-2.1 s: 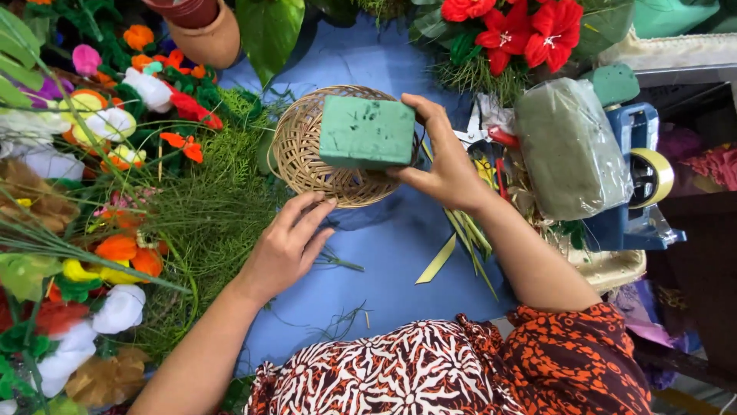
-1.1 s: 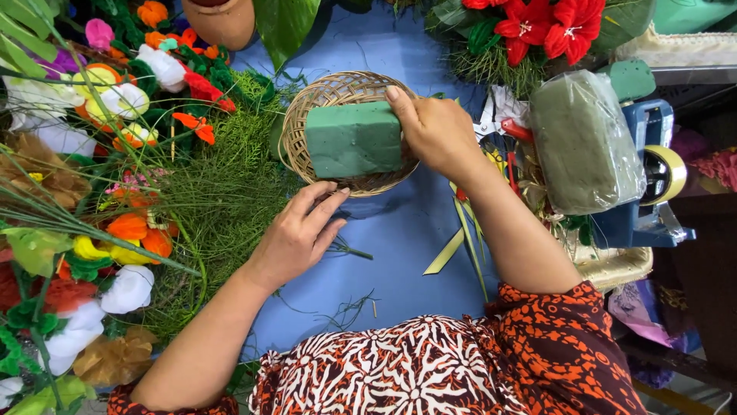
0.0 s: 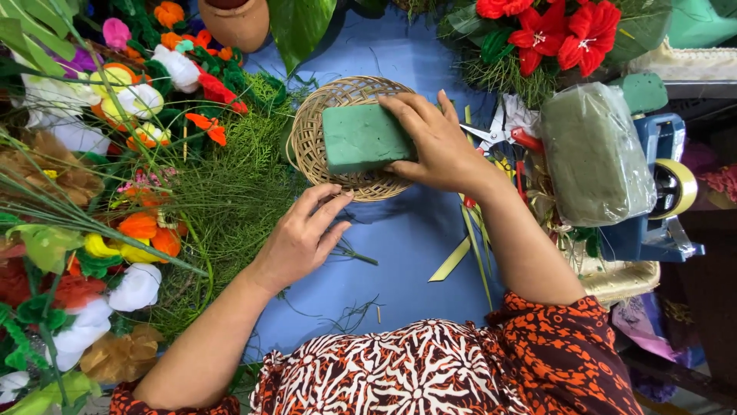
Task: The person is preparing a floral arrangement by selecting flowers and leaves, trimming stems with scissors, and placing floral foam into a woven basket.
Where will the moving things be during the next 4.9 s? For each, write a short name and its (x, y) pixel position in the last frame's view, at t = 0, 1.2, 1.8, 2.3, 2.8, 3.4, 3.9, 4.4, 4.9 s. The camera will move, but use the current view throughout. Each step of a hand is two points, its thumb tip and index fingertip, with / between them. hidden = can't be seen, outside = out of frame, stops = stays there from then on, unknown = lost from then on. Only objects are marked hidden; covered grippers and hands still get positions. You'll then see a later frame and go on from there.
left hand: (348, 223)/(352, 196) (341, 212)/(336, 184) (342, 213)/(336, 178) (327, 201)/(312, 181) (319, 200)/(301, 173) (288, 194)/(286, 165) (272, 188)/(237, 167) (269, 187)/(235, 164) (249, 166)/(187, 138)
right hand: (392, 171)/(379, 98) (382, 172)/(391, 95) (420, 144)/(431, 83) (464, 141)/(477, 103) (469, 143)/(465, 132) (475, 152)/(461, 150) (483, 155)/(472, 153) (496, 149)/(481, 148) (503, 144)/(492, 138)

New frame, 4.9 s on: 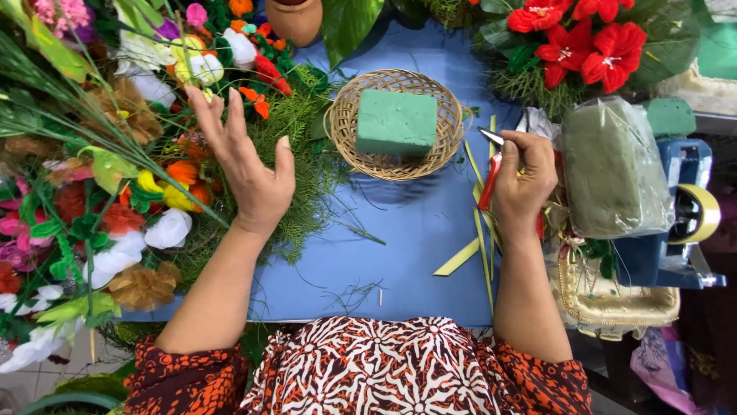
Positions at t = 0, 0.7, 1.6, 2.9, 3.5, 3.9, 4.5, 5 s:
bunch of artificial palm leaves and white flowers: (78, 122) (78, 122) (78, 122) (78, 122) (33, 99) (116, 63) (155, 82) (153, 87)
left hand: (281, 131)/(235, 89) (183, 19)/outside unknown
right hand: (513, 140)/(503, 134) (503, 143)/(493, 141) (490, 145)/(482, 143) (484, 148)/(476, 145) (481, 148)/(474, 146) (489, 146)/(481, 142) (538, 173)/(538, 160) (475, 186)/(527, 164)

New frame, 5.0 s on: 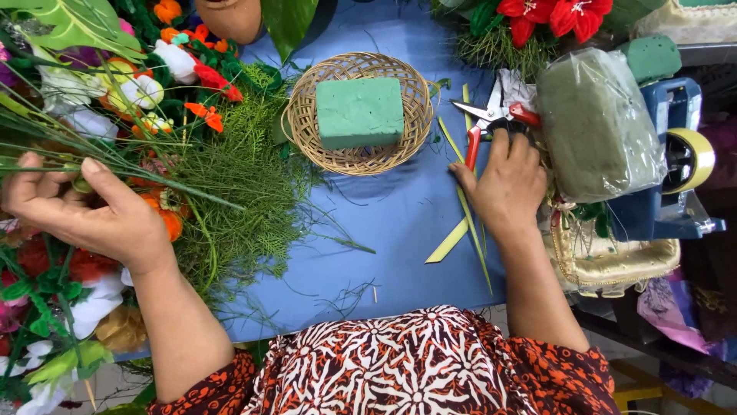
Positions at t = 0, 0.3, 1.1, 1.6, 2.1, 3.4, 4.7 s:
red-handled pruning shears: (491, 115) (487, 116) (471, 125) (485, 130) (459, 162) (506, 160) (484, 159)
bunch of artificial palm leaves and white flowers: (58, 138) (30, 143) outside outside outside outside outside
left hand: (83, 167)/(45, 164) (65, 171)/(54, 177) (47, 190)/(20, 184) (206, 173)/(180, 155) (377, 232)/(372, 169) (275, 196)/(250, 176) (139, 193)/(101, 176)
right hand: (452, 165)/(501, 134) (476, 143)/(504, 120) (508, 137)/(503, 127) (515, 147)/(520, 129) (483, 157)/(482, 136) (472, 173)/(474, 138) (448, 174)/(451, 139)

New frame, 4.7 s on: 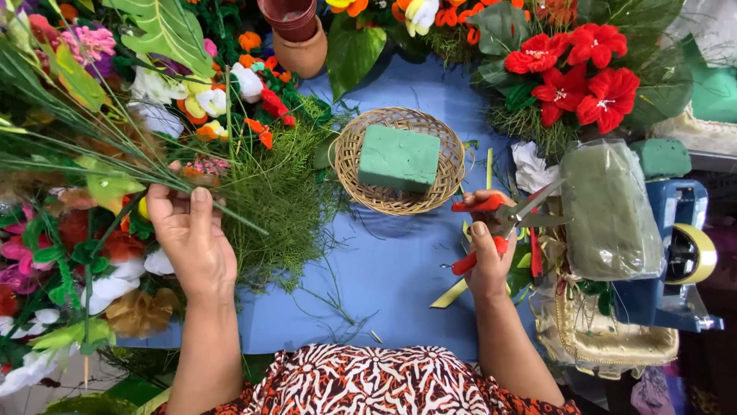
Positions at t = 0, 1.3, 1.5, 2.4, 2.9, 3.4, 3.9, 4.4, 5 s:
red-handled pruning shears: (510, 217) (499, 216) (498, 216) (487, 213) (481, 216) (399, 304) (371, 331) (344, 269) (328, 200)
bunch of artificial palm leaves and white flowers: (98, 141) (86, 164) (68, 166) (115, 120) (140, 105) (157, 79) (137, 75) (130, 86) (143, 81)
left hand: (199, 187)/(171, 167) (177, 210)/(164, 210) (156, 213)/(147, 210) (203, 187)/(195, 173) (246, 166)/(230, 154) (249, 141)/(235, 124) (214, 145)/(209, 130) (198, 143)/(219, 126) (224, 146)/(206, 132)
right hand: (476, 223)/(482, 194) (467, 227)/(467, 195) (466, 228)/(466, 196) (457, 226)/(458, 195) (458, 234)/(442, 206) (383, 333)/(369, 312) (372, 366)/(347, 333) (336, 308)/(329, 252) (320, 235)/(318, 201)

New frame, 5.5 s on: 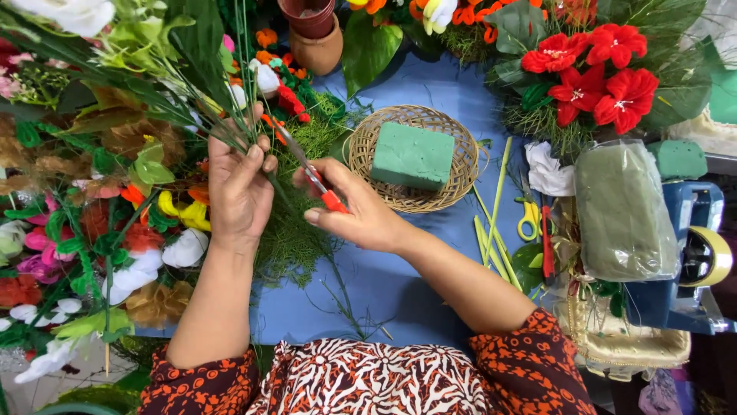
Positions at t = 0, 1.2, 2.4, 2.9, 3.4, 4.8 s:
red-handled pruning shears: (311, 173) (321, 147) (300, 168) (273, 166) (276, 183) (287, 250)
bunch of artificial palm leaves and white flowers: (184, 81) (206, 70) (198, 91) (205, 86) (210, 87) (194, 129)
left hand: (260, 146)/(240, 124) (246, 143)/(245, 134) (258, 147)/(247, 146) (276, 151)/(261, 148) (275, 148)/(267, 148) (241, 145)/(245, 140)
right hand: (306, 214)/(298, 172) (313, 193)/(292, 120) (303, 214)/(276, 139) (274, 208)/(279, 133) (292, 216)/(269, 148) (289, 263)/(251, 204)

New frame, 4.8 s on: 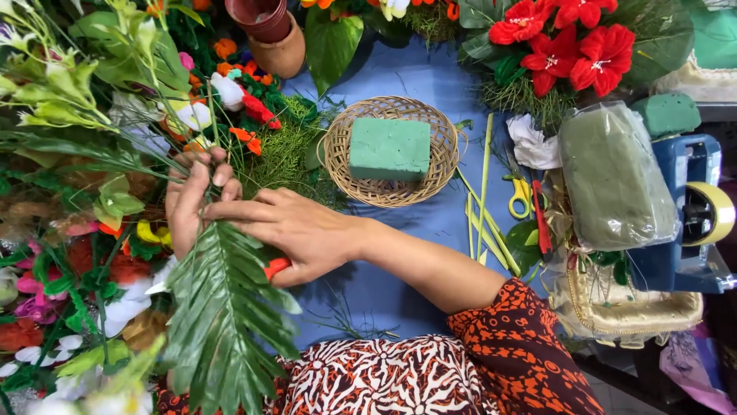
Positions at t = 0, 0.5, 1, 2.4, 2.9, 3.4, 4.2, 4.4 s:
red-handled pruning shears: (263, 264) (205, 265) (328, 238) (369, 244) (352, 242) (340, 244) (306, 216) (296, 211)
bunch of artificial palm leaves and white flowers: (150, 156) (140, 149) (111, 160) (95, 155) (125, 131) (132, 120) (126, 122) (124, 119)
left hand: (202, 164)/(207, 159) (198, 159)/(207, 155) (170, 157)/(182, 149) (127, 189)/(132, 177) (181, 169)/(175, 143) (197, 160)/(179, 141) (204, 162)/(188, 151) (205, 163)/(188, 149)
right hand: (268, 277)/(219, 223) (249, 266)/(222, 197) (361, 266)/(334, 212) (384, 277)/(369, 220) (349, 278)/(332, 256) (349, 269)/(317, 257) (313, 249)/(302, 229) (302, 249)/(297, 221)

